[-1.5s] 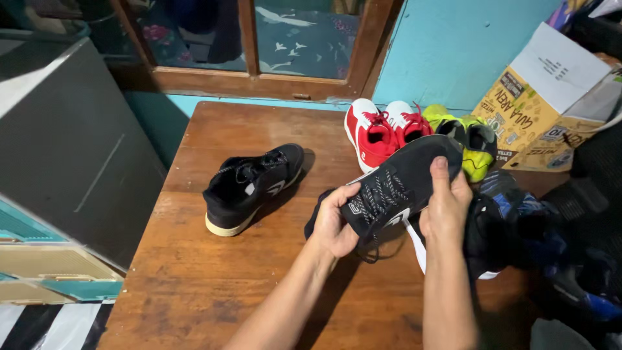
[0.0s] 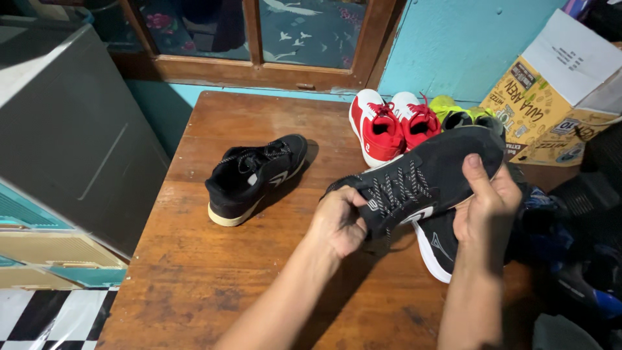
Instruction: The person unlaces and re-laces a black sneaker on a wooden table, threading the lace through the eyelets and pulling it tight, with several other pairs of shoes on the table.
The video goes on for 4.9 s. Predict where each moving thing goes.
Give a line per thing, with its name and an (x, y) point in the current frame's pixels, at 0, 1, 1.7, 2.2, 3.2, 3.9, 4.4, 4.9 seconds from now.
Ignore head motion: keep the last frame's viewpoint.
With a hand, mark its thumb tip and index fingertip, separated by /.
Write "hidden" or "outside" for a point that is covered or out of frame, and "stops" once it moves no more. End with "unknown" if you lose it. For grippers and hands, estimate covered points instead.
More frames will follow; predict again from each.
black sneaker with cream sole: (416, 185) (380, 169) (390, 179) (393, 183) (384, 178) (393, 186) (368, 146) (378, 135)
black speckled shoelace: (397, 191) (390, 173) (387, 177) (390, 181) (387, 168) (383, 177) (358, 151) (365, 141)
left hand: (363, 200)/(375, 185) (363, 162)/(370, 169) (362, 167)/(372, 177) (364, 169)/(369, 183) (364, 185)/(366, 166) (365, 194)/(364, 171) (351, 177)/(338, 154) (357, 171)/(343, 144)
right hand: (471, 158)/(473, 139) (379, 192)/(385, 191) (383, 187)/(384, 191) (387, 197)/(388, 194) (377, 186)/(384, 184) (389, 178)/(388, 175) (376, 187)/(376, 179) (371, 184)/(378, 183)

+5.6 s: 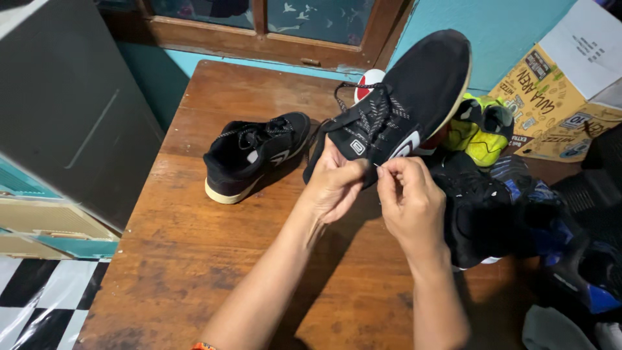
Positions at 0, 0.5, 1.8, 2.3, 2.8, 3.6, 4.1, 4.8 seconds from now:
black sneaker with cream sole: (391, 112) (391, 128) (389, 158) (386, 142) (354, 114) (393, 136) (372, 154) (371, 164)
black speckled shoelace: (378, 117) (395, 131) (396, 145) (392, 143) (360, 116) (388, 138) (377, 152) (379, 160)
left hand: (367, 166)/(353, 116) (378, 181)/(364, 132) (371, 162)/(373, 165) (366, 151)/(372, 150) (321, 126)/(329, 118) (373, 160)/(362, 143) (369, 177)/(352, 150) (344, 155)/(350, 157)
right hand: (382, 170)/(389, 170) (387, 175)/(391, 164) (382, 168)/(387, 165) (385, 167)/(393, 156) (427, 170)/(427, 168) (388, 176)/(399, 156) (417, 174)/(415, 161) (409, 166)/(407, 160)

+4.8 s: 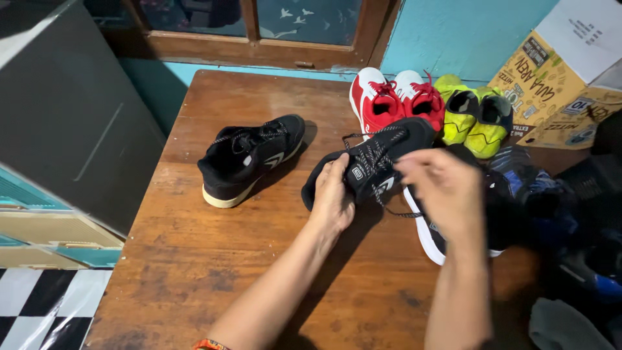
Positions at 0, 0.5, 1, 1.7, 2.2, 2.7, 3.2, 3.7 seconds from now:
black sneaker with cream sole: (369, 162) (369, 148) (374, 152) (353, 164) (362, 136) (368, 123) (377, 123) (368, 151)
black speckled shoelace: (374, 157) (364, 144) (367, 152) (353, 151) (361, 130) (371, 124) (384, 124) (378, 143)
left hand: (342, 155)/(348, 156) (326, 147)/(342, 148) (329, 149)/(355, 151) (337, 160)/(339, 164) (343, 149)/(345, 147) (356, 151)/(358, 144) (375, 165)/(369, 158) (384, 178)/(369, 166)
right hand: (405, 162)/(403, 156) (359, 172)/(359, 167) (365, 187)/(362, 183) (355, 169)/(360, 162) (364, 168)/(371, 157) (370, 165)/(379, 155) (378, 165)/(387, 157) (371, 173)/(374, 169)

